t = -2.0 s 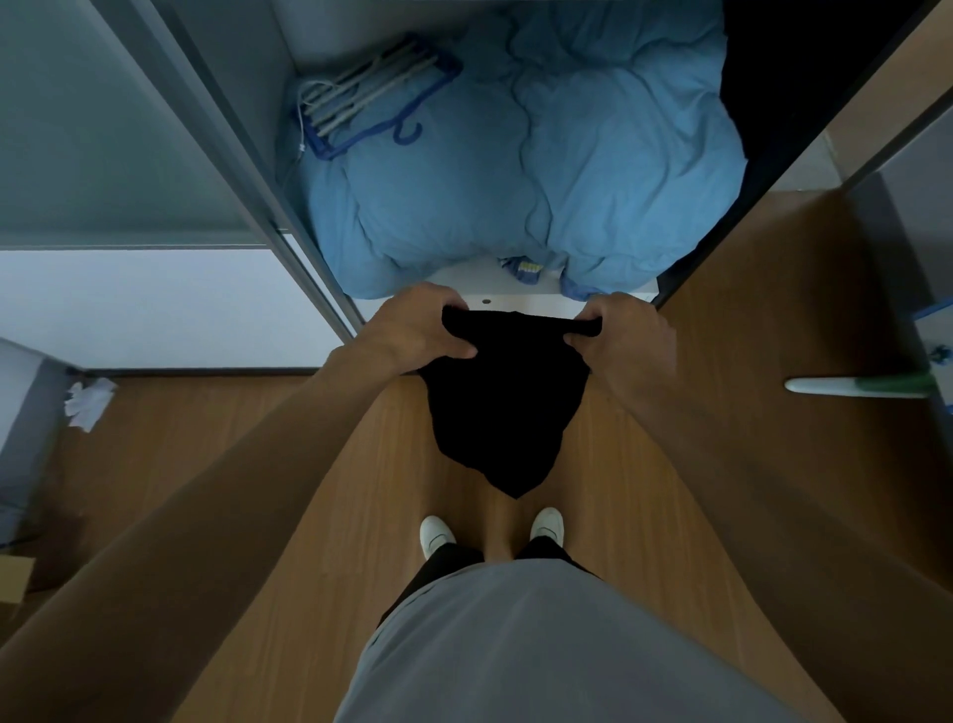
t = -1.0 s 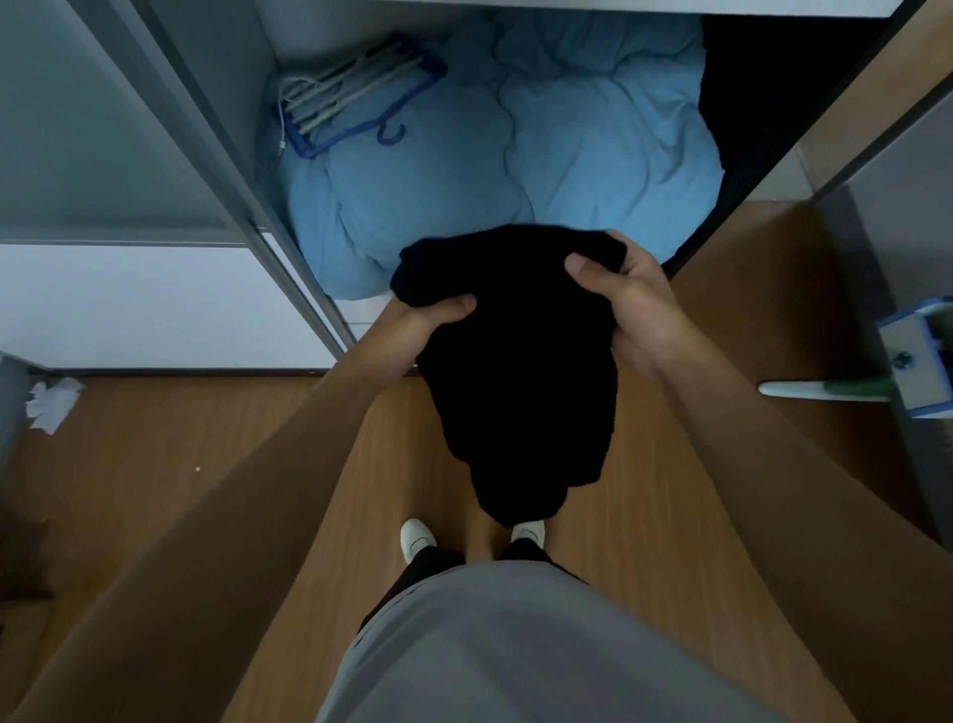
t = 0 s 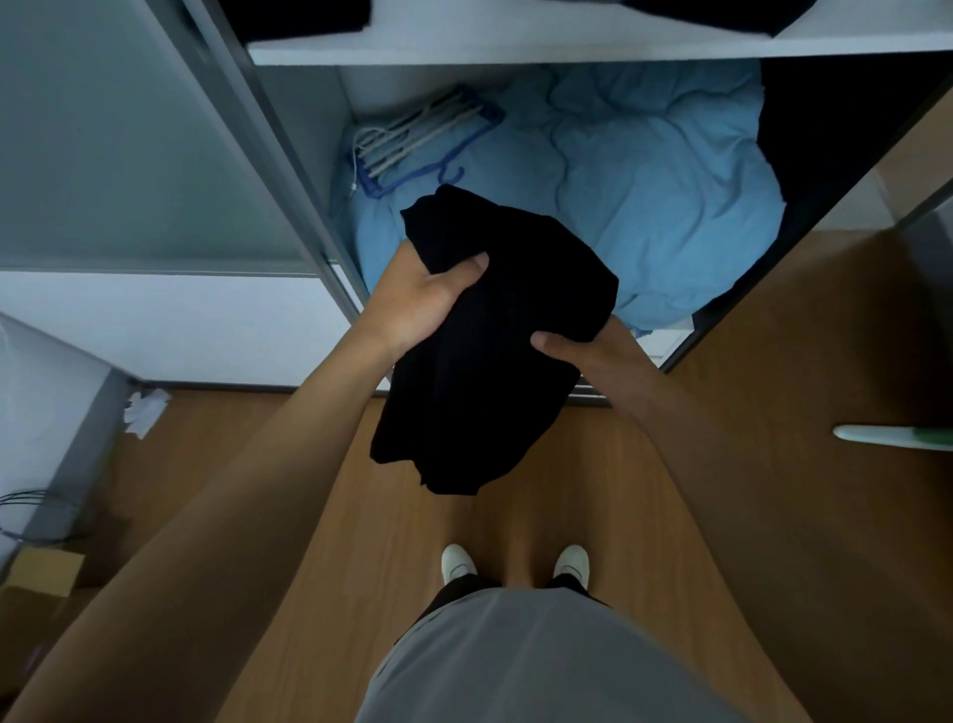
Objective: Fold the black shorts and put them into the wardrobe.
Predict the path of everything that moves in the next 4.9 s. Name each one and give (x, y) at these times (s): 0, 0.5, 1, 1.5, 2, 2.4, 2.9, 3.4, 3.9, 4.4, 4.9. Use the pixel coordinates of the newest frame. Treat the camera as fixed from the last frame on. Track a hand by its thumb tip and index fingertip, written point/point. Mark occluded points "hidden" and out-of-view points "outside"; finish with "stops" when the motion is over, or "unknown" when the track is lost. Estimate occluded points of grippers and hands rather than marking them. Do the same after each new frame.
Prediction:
black shorts: (488, 335) (499, 340) (507, 389) (527, 398) (505, 384) (498, 385) (516, 402) (481, 251) (469, 128) outside outside
left hand: (490, 250)/(492, 232) (446, 239)/(452, 235) (418, 277)/(444, 297) (478, 366)/(472, 340) (444, 353)/(418, 287) (458, 371)/(449, 291) (492, 371)/(498, 339) (437, 256)/(418, 266) (371, 121)/(409, 67) outside outside
right hand: (527, 335)/(540, 303) (524, 335)/(522, 317) (543, 342)/(521, 348) (574, 293)/(545, 311) (555, 346)/(552, 320) (560, 362)/(555, 369) (537, 340)/(524, 349) (504, 259)/(461, 332) (465, 31)/(406, 74) outside outside

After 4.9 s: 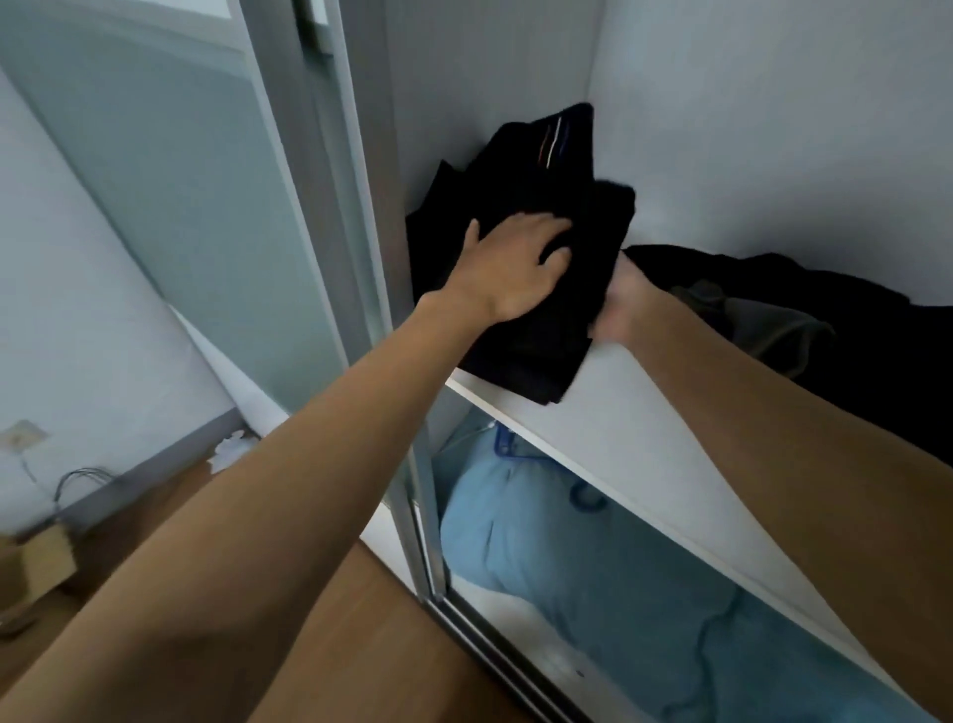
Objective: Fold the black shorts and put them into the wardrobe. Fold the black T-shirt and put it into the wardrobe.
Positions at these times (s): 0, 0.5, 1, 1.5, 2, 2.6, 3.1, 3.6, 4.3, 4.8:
black shorts: (533, 261) (521, 283) (528, 245) (530, 280) (516, 287) (495, 279) (508, 282) stops
black T-shirt: (879, 355) (879, 355) (879, 355) (879, 355) (879, 355) (879, 355) (879, 355) outside outside outside
left hand: (560, 247)/(566, 217) (520, 295)/(524, 264) (524, 239)/(533, 198) (507, 276)/(539, 257) (516, 264)/(514, 249) (590, 287)/(598, 257) (878, 434)/(863, 359) (885, 407)/(871, 416) outside outside
right hand: (587, 251)/(554, 257) (563, 243)/(606, 241) (594, 157)/(597, 166) (600, 210)/(608, 221) (545, 297)/(557, 284) (633, 323)/(636, 295) outside outside outside outside

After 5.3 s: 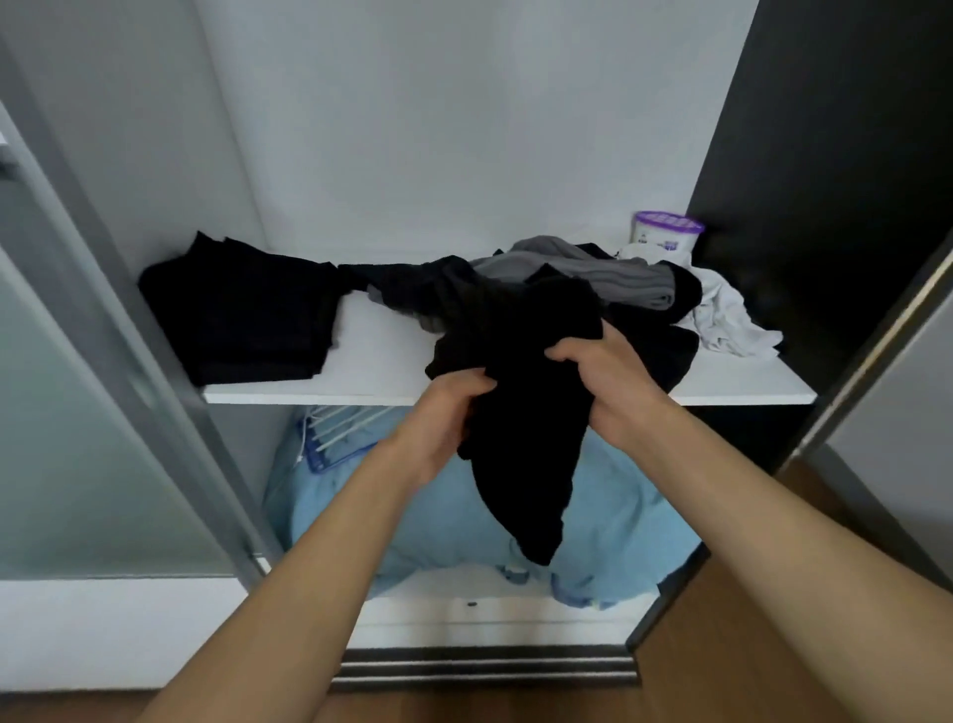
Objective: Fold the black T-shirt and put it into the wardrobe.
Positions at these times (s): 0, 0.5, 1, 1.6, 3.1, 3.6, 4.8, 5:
black T-shirt: (524, 391) (590, 518) (556, 621) outside outside (532, 707) outside outside
left hand: (499, 378)/(514, 381) (572, 467)/(577, 452) (527, 521)/(548, 530) (576, 721)/(580, 660) (553, 699)/(584, 684) (420, 687)/(396, 696) (431, 594)/(439, 612) (496, 683)/(485, 662)
right hand: (544, 357)/(541, 327) (692, 614)/(650, 599) (635, 595)/(621, 582) (604, 615)/(589, 597) (565, 648)/(550, 639) (629, 549)/(636, 575) (578, 657)/(589, 696) (533, 663)/(537, 680)

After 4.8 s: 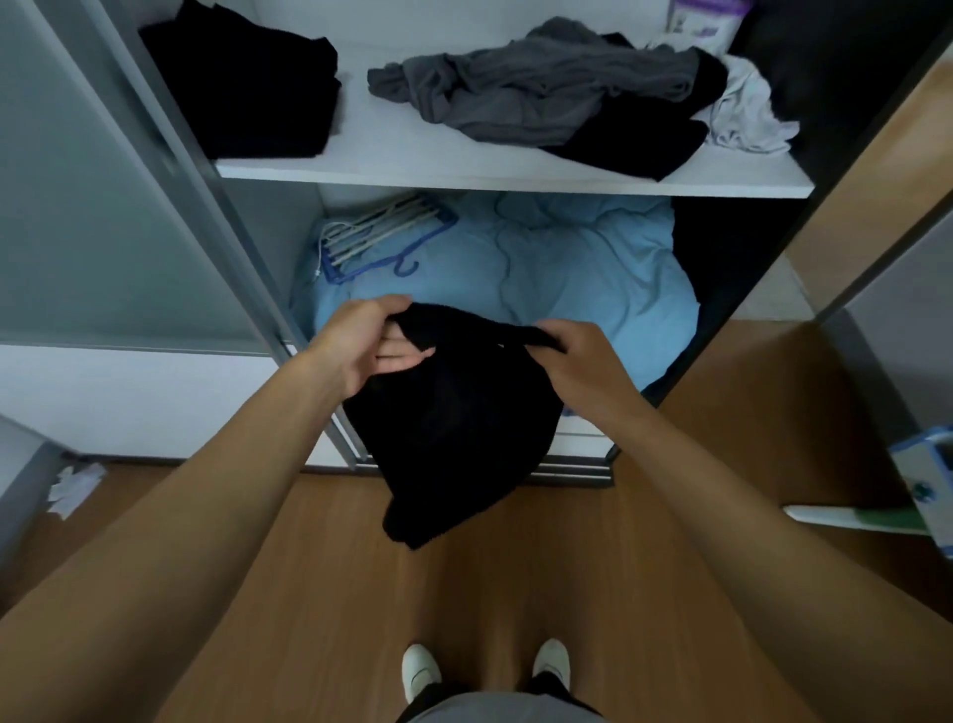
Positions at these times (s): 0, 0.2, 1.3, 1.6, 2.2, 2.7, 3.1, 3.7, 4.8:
black T-shirt: (454, 414) (491, 458) (469, 450) (499, 468) (493, 467) (486, 459) (490, 482) (493, 506) (494, 489)
left hand: (412, 302)/(419, 320) (458, 357)/(452, 349) (384, 377)/(397, 381) (412, 379)/(438, 385) (381, 408)/(401, 408) (428, 402)/(389, 417) (398, 434)/(374, 437) (502, 424)/(514, 437) (509, 437)/(510, 421)
right hand: (524, 345)/(529, 367) (484, 334)/(488, 350) (555, 394)/(537, 398) (529, 386)/(539, 394) (553, 395)/(570, 429) (589, 387)/(605, 428) (586, 467)/(606, 465) (503, 421)/(498, 427) (528, 428)/(531, 382)

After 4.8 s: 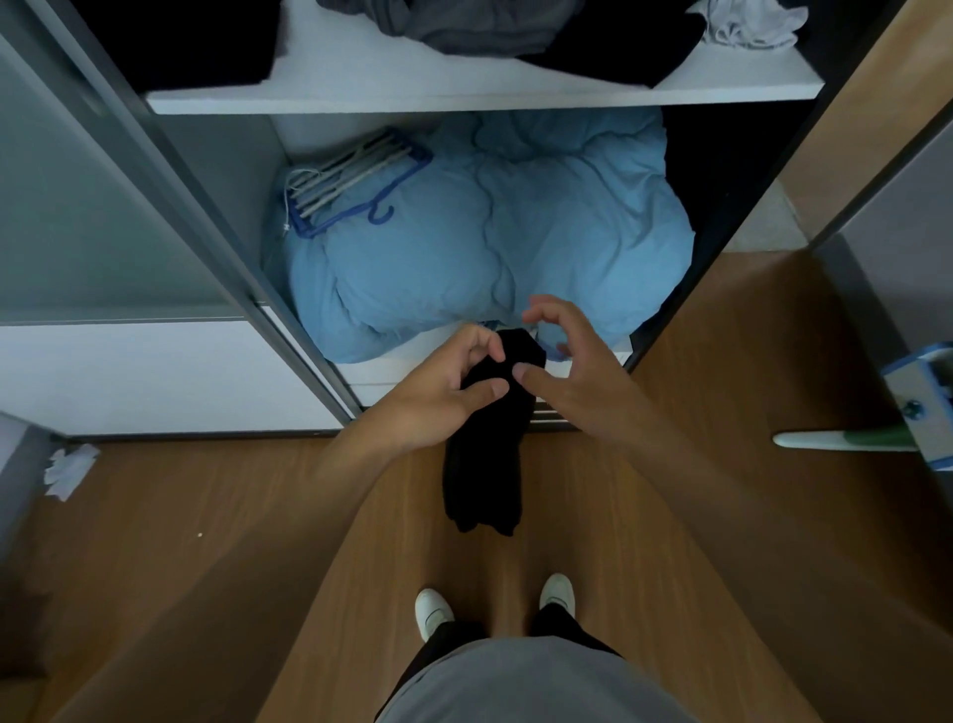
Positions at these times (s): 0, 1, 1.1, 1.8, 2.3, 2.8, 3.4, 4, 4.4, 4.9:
black T-shirt: (488, 435) (506, 434) (508, 428) (458, 431) (462, 425) (465, 401) (488, 429) (467, 427) (460, 405) (452, 410)
left hand: (501, 381)/(501, 363) (448, 409)/(447, 417) (431, 406)/(431, 415) (405, 370)/(420, 379) (386, 367)/(402, 368) (408, 363)/(426, 362) (428, 412)/(424, 416) (364, 424)/(375, 434) (315, 435)/(335, 431) (294, 411)/(307, 396)
right hand: (521, 370)/(521, 320) (468, 347)/(464, 333) (486, 357)/(457, 337) (482, 361)/(481, 373) (493, 348)/(523, 354) (509, 312)/(488, 317) (433, 308)/(464, 326) (470, 333)/(484, 343) (483, 310)/(497, 321) (499, 337)/(512, 345)

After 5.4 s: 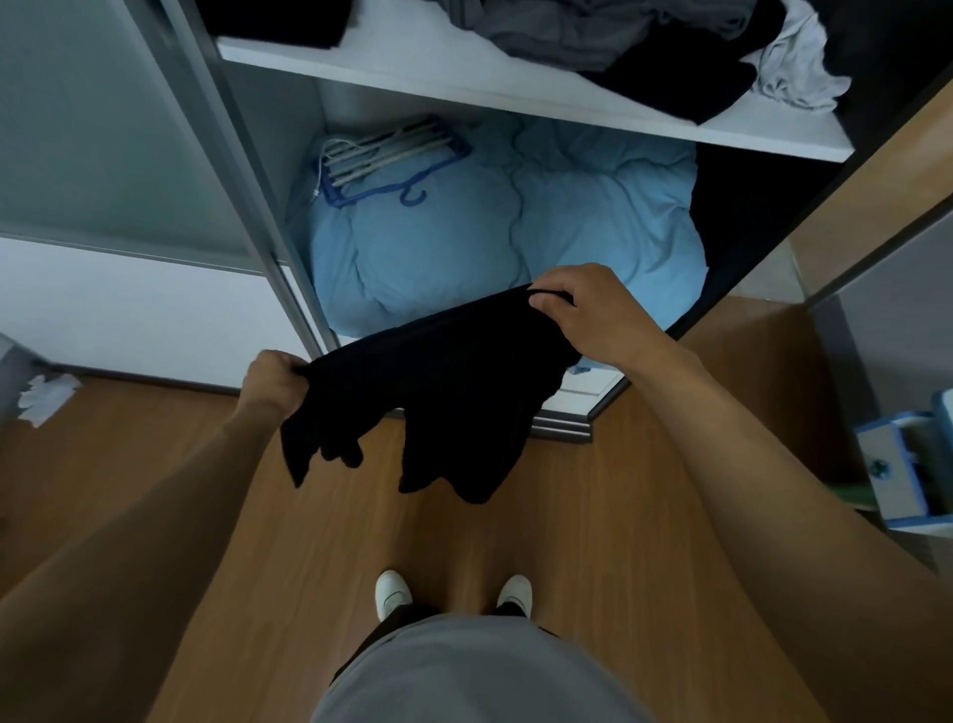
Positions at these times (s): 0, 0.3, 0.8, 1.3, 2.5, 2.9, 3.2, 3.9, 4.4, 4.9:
black T-shirt: (454, 385) (439, 383) (469, 387) (492, 411) (503, 409) (473, 440) (478, 416) (457, 382) (458, 397) (454, 419)
left hand: (289, 384)/(307, 374) (279, 356)/(307, 346) (325, 348)/(346, 344) (354, 334)/(383, 328) (486, 392)/(488, 409) (473, 350)/(492, 363) (467, 322)/(485, 326) (444, 299)/(457, 303) (432, 315)/(445, 324) (460, 329)/(465, 347)
right hand: (538, 294)/(528, 308) (562, 320)/(520, 325) (506, 340)/(537, 355) (553, 368)/(513, 373) (482, 354)/(507, 361) (544, 318)/(553, 329) (515, 378)/(486, 414) (519, 348)/(498, 351) (563, 320)/(513, 324) (460, 384)/(467, 376)

